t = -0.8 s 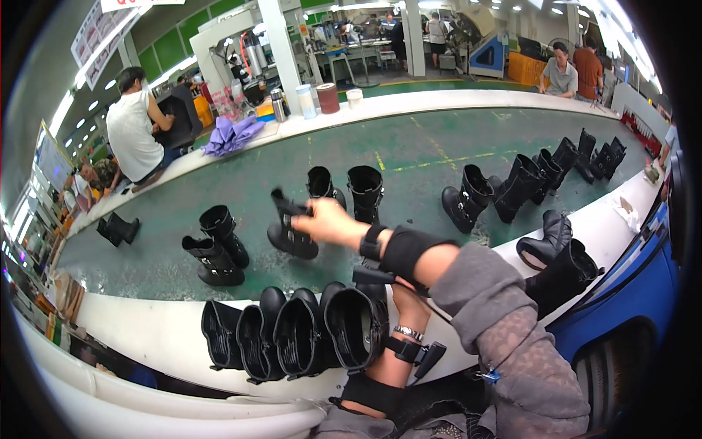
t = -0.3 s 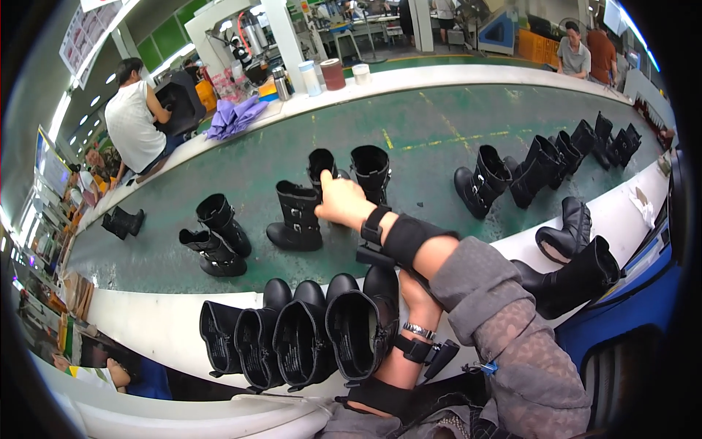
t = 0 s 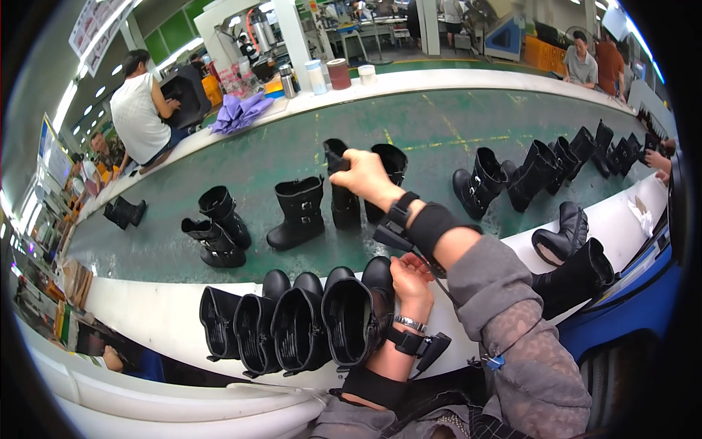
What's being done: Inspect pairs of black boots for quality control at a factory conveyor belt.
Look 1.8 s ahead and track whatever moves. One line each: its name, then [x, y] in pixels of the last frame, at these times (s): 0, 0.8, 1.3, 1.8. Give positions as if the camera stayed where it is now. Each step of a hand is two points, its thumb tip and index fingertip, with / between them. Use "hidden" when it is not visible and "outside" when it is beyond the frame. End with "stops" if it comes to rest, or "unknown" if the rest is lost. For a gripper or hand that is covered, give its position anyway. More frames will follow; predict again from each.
black leather boot: [342, 189] [477, 309] [479, 315] [473, 308]
left hand: [390, 255]/[413, 252] [447, 286]/[456, 244] [450, 288]/[455, 254] [405, 343]/[395, 321]
right hand: [333, 177]/[341, 167] [467, 276]/[449, 225] [464, 291]/[438, 248] [462, 259]/[438, 258]

